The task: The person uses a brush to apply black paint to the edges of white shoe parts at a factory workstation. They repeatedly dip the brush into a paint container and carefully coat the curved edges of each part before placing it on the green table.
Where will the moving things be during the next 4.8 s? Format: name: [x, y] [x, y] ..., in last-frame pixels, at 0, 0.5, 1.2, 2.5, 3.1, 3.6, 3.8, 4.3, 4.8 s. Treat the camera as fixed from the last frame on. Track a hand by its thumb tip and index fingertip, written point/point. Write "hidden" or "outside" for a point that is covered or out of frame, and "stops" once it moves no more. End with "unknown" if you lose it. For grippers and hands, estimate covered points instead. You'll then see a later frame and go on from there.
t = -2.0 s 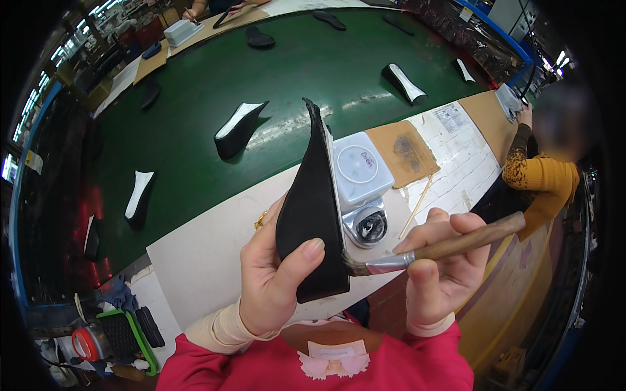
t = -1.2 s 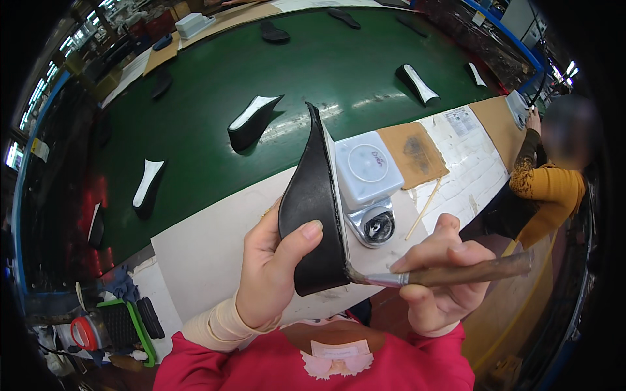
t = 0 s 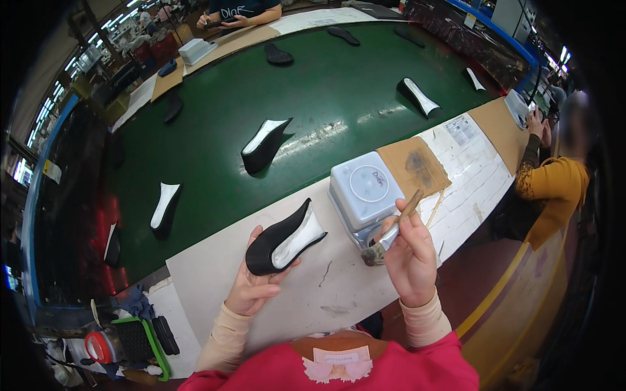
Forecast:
wooden-handled paint brush: [394, 229] [403, 223] [432, 254] [447, 301] [437, 320] [442, 251] [442, 269] [429, 300] [420, 317]
black and white wedge shoe part: [286, 239] [306, 252] [315, 259] [308, 271] [304, 275] [312, 272] [312, 273] [309, 273] [307, 274]
left hand: [278, 282]/[263, 226] [313, 278]/[292, 244] [324, 286]/[303, 255] [328, 297]/[302, 240] [329, 308]/[306, 243] [332, 309]/[301, 234] [332, 308]/[302, 234] [326, 307]/[304, 238] [317, 303]/[303, 237]
right hand: [405, 222]/[398, 201] [411, 219]/[415, 190] [426, 267]/[453, 207] [391, 320]/[466, 279] [385, 338]/[450, 303] [421, 270]/[475, 203] [404, 287]/[472, 234] [377, 306]/[452, 283] [373, 329]/[443, 299]

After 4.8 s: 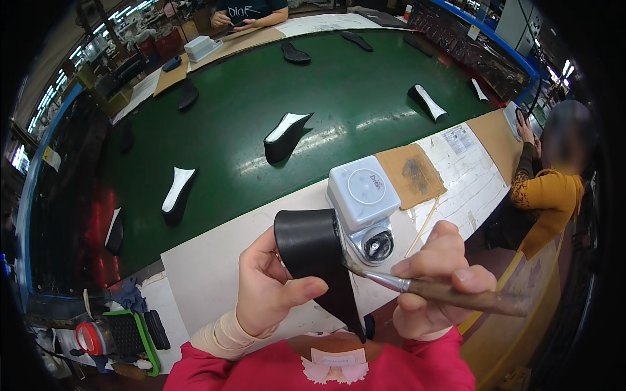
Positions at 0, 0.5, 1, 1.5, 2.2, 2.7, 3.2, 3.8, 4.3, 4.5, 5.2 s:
wooden-handled paint brush: [435, 291] [424, 278] [406, 232] [397, 243] [431, 252] [431, 259] [429, 267] [423, 276] [421, 283] [418, 288] [411, 308]
black and white wedge shoe part: [316, 259] [311, 256] [302, 258] [311, 259] [329, 271] [319, 265] [315, 260] [307, 253] [298, 244] [294, 243] [289, 234]
left hand: [327, 287]/[311, 223] [306, 261]/[303, 222] [280, 249]/[297, 238] [297, 262]/[302, 234] [329, 295]/[324, 234] [327, 292]/[312, 223] [324, 287]/[308, 219] [314, 278]/[301, 216] [304, 270]/[290, 211] [302, 268]/[289, 208] [287, 250]/[279, 201]
right hand: [388, 309]/[458, 271] [397, 289]/[435, 248] [396, 239]/[408, 222] [400, 239]/[400, 215] [420, 263]/[459, 218] [398, 277]/[451, 224] [389, 284]/[442, 236] [383, 290]/[431, 246] [378, 296]/[425, 258] [376, 301]/[421, 264] [371, 315]/[411, 285]

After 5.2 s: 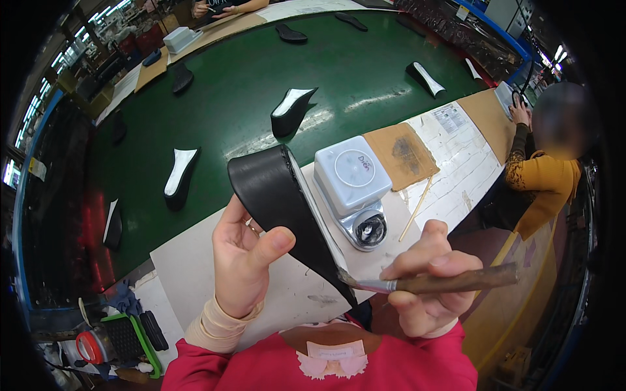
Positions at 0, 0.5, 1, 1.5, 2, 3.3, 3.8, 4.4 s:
wooden-handled paint brush: [428, 284] [423, 307] [441, 252] [393, 214] [387, 234] [416, 279] [409, 311] [423, 265]
black and white wedge shoe part: [288, 215] [286, 211] [277, 209] [273, 223] [295, 219] [278, 203] [279, 200] [288, 213]
left hand: [288, 232]/[274, 181] [277, 215]/[270, 180] [250, 205]/[264, 186] [244, 215]/[268, 204] [279, 223]/[294, 202] [265, 208]/[275, 184] [260, 200]/[276, 183] [246, 199]/[281, 183]
right hand: [383, 296]/[428, 260] [365, 306]/[420, 294] [414, 264]/[445, 226] [382, 224]/[391, 206] [387, 241]/[394, 199] [371, 288]/[419, 253] [359, 309]/[416, 298] [401, 282]/[434, 235]

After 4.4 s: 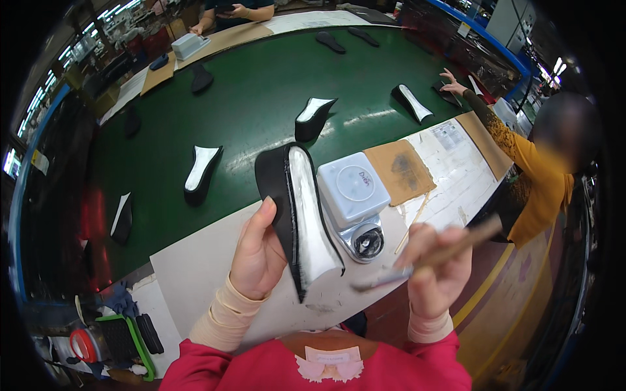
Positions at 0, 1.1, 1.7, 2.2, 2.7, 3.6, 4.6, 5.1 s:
wooden-handled paint brush: [428, 261] [397, 234] [405, 265] [372, 299] [452, 226] [443, 231] [441, 224] [442, 225]
black and white wedge shoe part: [298, 217] [319, 253] [319, 237] [339, 196] [436, 80] [372, 104] [366, 110] [366, 110]
left hand: [260, 201]/[293, 188] [294, 234]/[329, 236] [296, 215]/[334, 211] [293, 181]/[336, 179] [335, 74]/[357, 77] [340, 105]/[350, 104] [322, 120]/[311, 104] [262, 167]/[255, 156]
right hand: [408, 277]/[437, 234] [363, 237]/[397, 213] [359, 279]/[392, 271] [353, 302]/[360, 311] [456, 226]/[461, 217] [446, 230]/[452, 224] [443, 224]/[448, 220] [445, 225]/[450, 219]

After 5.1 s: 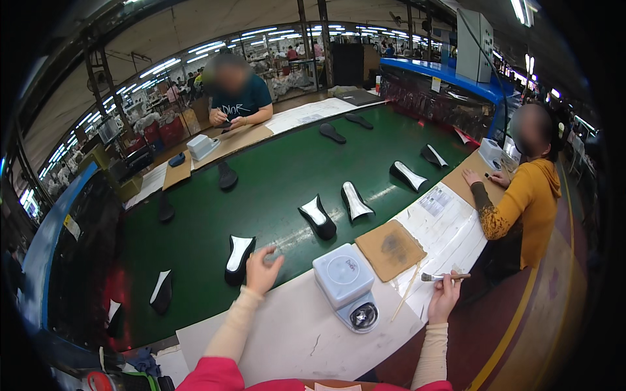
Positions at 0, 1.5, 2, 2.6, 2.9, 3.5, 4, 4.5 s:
wooden-handled paint brush: [446, 277] [421, 290] [376, 300] [391, 297] [378, 314] [387, 283] [408, 285] [397, 303]
black and white wedge shoe part: [239, 258] [252, 254] [275, 305] [313, 333] [316, 338] [318, 353] [315, 345] [312, 341]
left hand: [282, 258]/[275, 250] [243, 255]/[252, 253] [257, 298]/[287, 291] [303, 336]/[305, 295] [312, 345]/[315, 300] [310, 365]/[328, 322] [316, 360]/[328, 317] [321, 350]/[328, 306]
right hand: [448, 276]/[452, 270] [420, 291]/[428, 276] [370, 308]/[379, 287] [385, 303]/[404, 272] [352, 322]/[386, 297] [387, 289]/[408, 247] [397, 293]/[431, 250] [365, 313]/[406, 280]

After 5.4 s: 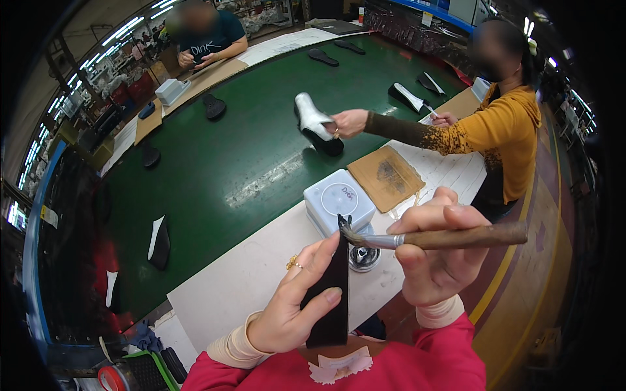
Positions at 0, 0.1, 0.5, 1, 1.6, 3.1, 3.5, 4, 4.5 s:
wooden-handled paint brush: [433, 239] [433, 244] [427, 255] [424, 268] [410, 221] [412, 231] [411, 241] [407, 247] [405, 257]
black and white wedge shoe part: [331, 286] [330, 286] [330, 284] [331, 283] [305, 273] [325, 284] [323, 278] [317, 273] [313, 268]
left hand: [336, 296]/[336, 237] [337, 295]/[334, 235] [336, 293]/[329, 231] [333, 291]/[324, 231] [300, 274]/[291, 225] [318, 283]/[323, 244] [317, 277]/[318, 236] [308, 273]/[302, 229] [305, 272]/[302, 227]
right hand: [388, 253]/[445, 210] [386, 256]/[442, 216] [380, 264]/[433, 227] [375, 278]/[430, 244] [396, 236]/[410, 201] [382, 245]/[426, 206] [371, 259]/[413, 217] [367, 266]/[406, 222] [362, 276]/[401, 232]

